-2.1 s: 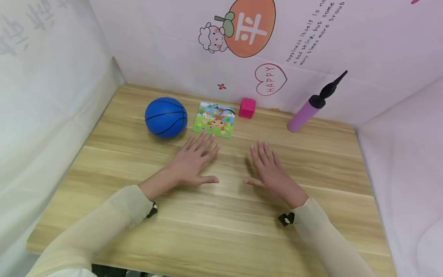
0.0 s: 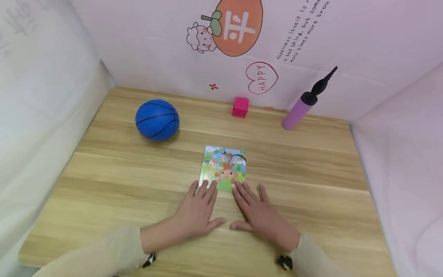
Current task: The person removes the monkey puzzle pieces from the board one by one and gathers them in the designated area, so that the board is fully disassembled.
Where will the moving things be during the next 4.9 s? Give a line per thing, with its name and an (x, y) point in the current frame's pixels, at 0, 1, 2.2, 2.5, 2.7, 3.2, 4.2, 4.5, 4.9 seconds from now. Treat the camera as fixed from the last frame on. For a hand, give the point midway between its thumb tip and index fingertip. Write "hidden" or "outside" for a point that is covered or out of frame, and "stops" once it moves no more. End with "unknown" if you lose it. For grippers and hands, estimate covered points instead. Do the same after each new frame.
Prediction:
puzzle piece with dark branch: (238, 158) (238, 158) (238, 158) (239, 162) (238, 161) (240, 162) (327, 159) (321, 159) (317, 159)
left hand: (225, 203) (228, 186) (237, 189) stops
right hand: (237, 205) (243, 185) (246, 162) (246, 162) (245, 162) (248, 161) (335, 154) (328, 154) (325, 154)

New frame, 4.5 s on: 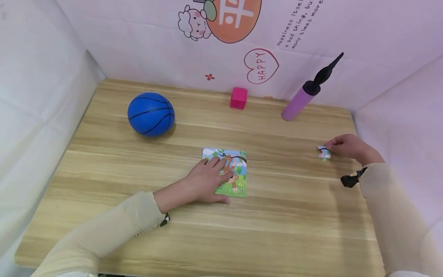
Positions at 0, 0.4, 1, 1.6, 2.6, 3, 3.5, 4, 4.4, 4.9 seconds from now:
blue puzzle piece with monkey tail: (226, 156) (226, 156) (226, 156) (226, 156) (226, 157) (226, 157) (230, 155) (285, 143) (291, 148) (292, 148)
left hand: (237, 187) (237, 187) (235, 185) (223, 191) (227, 189) stops
right hand: (331, 146) (327, 146) (322, 140) (235, 156) (233, 153) (232, 157) (238, 152) (294, 137) (300, 143) (299, 140)

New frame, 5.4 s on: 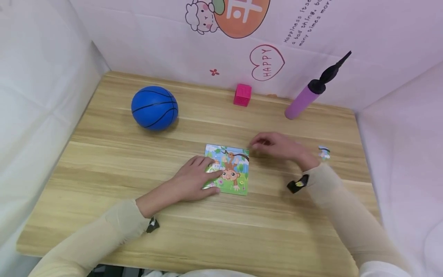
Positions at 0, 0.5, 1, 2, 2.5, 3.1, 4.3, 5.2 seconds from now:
puzzle piece with sky and leaves: (215, 152) (215, 152) (215, 152) (215, 153) (223, 149) (258, 138) stops
right hand: (257, 146) (223, 154) (221, 154) (222, 151) (232, 143) (268, 132) (258, 139) (247, 168)

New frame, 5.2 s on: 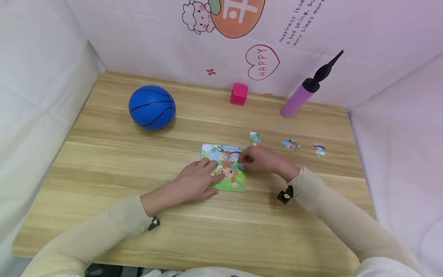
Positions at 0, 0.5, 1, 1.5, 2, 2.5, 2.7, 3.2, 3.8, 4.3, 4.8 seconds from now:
puzzle piece with monkey ear: (236, 166) (236, 166) (237, 166) (238, 166) (295, 162) (321, 174) stops
left hand: (226, 184) (227, 184) (230, 185) (238, 191) (239, 194) (238, 191) (238, 191) (237, 191) stops
right hand: (244, 165) (245, 164) (248, 163) (248, 163) (305, 156) (329, 168) (330, 169) (325, 163) (242, 160) (231, 161) (230, 159)

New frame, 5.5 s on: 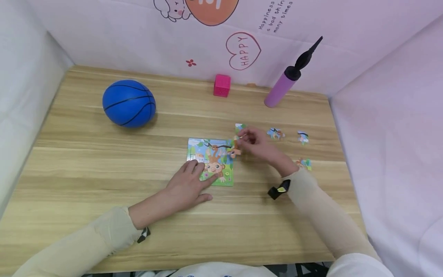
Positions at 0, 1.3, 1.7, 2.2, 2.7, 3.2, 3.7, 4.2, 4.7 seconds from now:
puzzle piece with monkey face: (234, 149) (279, 163) stops
green puzzle piece with house: (198, 158) (198, 158) (198, 158) (198, 158) (198, 158) (196, 159) (197, 159) (230, 153) (245, 160)
right hand: (242, 141) (286, 158) (285, 158) (270, 147) (214, 154) (205, 159) (205, 158) (238, 149) (252, 156)

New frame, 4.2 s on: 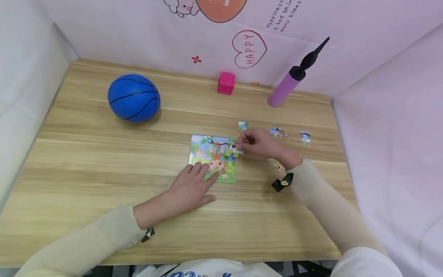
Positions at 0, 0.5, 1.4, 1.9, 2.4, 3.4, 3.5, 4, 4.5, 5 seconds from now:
green puzzle piece with house: (234, 151) (248, 158) (247, 159) hidden hidden (249, 159) stops
green puzzle piece with monkey paw: (226, 172) (226, 172) (226, 172) (226, 172) (224, 171) (301, 188) (309, 191) (312, 190) stops
right hand: (242, 147) (255, 154) (249, 154) (232, 165) (228, 167) (307, 179) (314, 183) (318, 183) (315, 180) (274, 162)

